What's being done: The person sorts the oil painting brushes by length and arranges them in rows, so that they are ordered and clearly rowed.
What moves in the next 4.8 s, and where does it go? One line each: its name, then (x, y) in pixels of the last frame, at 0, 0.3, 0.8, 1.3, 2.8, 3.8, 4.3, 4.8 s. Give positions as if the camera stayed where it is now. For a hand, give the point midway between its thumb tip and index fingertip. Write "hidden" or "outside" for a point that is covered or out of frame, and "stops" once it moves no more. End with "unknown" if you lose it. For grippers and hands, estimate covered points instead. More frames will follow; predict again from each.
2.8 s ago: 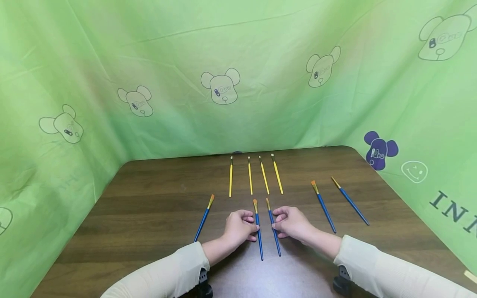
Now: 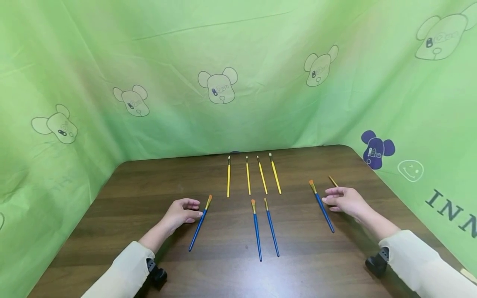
blue-handled flat paintbrush: (200, 223) (200, 223) (201, 223) (201, 222) (202, 221) (209, 224) (218, 226) (225, 230)
wide blue-handled paintbrush: (322, 206) (322, 206) (322, 206) (322, 206) (323, 206) (310, 209) (301, 214) (294, 222)
left hand: (213, 209) (215, 210) (217, 211) (218, 212) (217, 212) (225, 212) (233, 213) (238, 219)
right hand: (337, 197) (336, 198) (335, 202) (334, 203) (333, 204) (321, 205) (311, 210) (304, 218)

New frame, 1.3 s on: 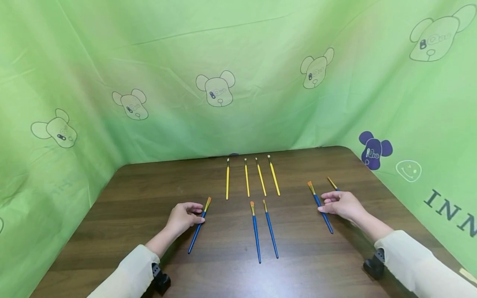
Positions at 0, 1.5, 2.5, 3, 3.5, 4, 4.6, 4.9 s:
blue-handled flat paintbrush: (200, 224) (200, 223) (208, 226) (216, 228) (223, 232) stops
wide blue-handled paintbrush: (320, 207) (322, 207) (309, 210) (299, 215) (292, 223) (291, 225) stops
left hand: (216, 214) (216, 214) (224, 214) (231, 215) (237, 221) (240, 222) stops
right hand: (332, 204) (332, 205) (320, 206) (310, 211) (303, 219) (302, 223) stops

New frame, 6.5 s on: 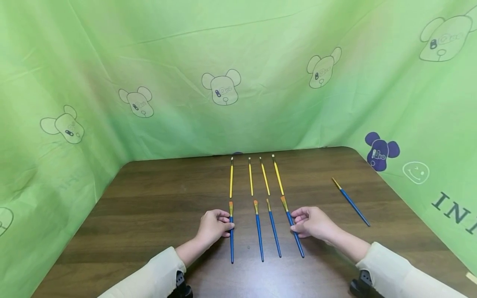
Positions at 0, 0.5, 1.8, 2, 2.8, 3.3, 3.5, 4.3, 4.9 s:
blue-handled paintbrush: (351, 202) (351, 202) (351, 202) (351, 202) (351, 202) (351, 202) (352, 202) (348, 203) (332, 211)
right hand: (304, 223) (313, 213) (362, 192) (362, 195) (359, 197) (359, 199) (360, 199) (357, 199) (340, 206)

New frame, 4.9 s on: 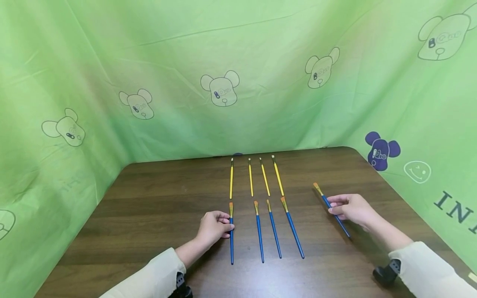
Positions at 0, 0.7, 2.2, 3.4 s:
blue-handled paintbrush: (332, 210) (317, 219) (312, 227) (311, 227)
right hand: (341, 205) (327, 215) (322, 224) (321, 224)

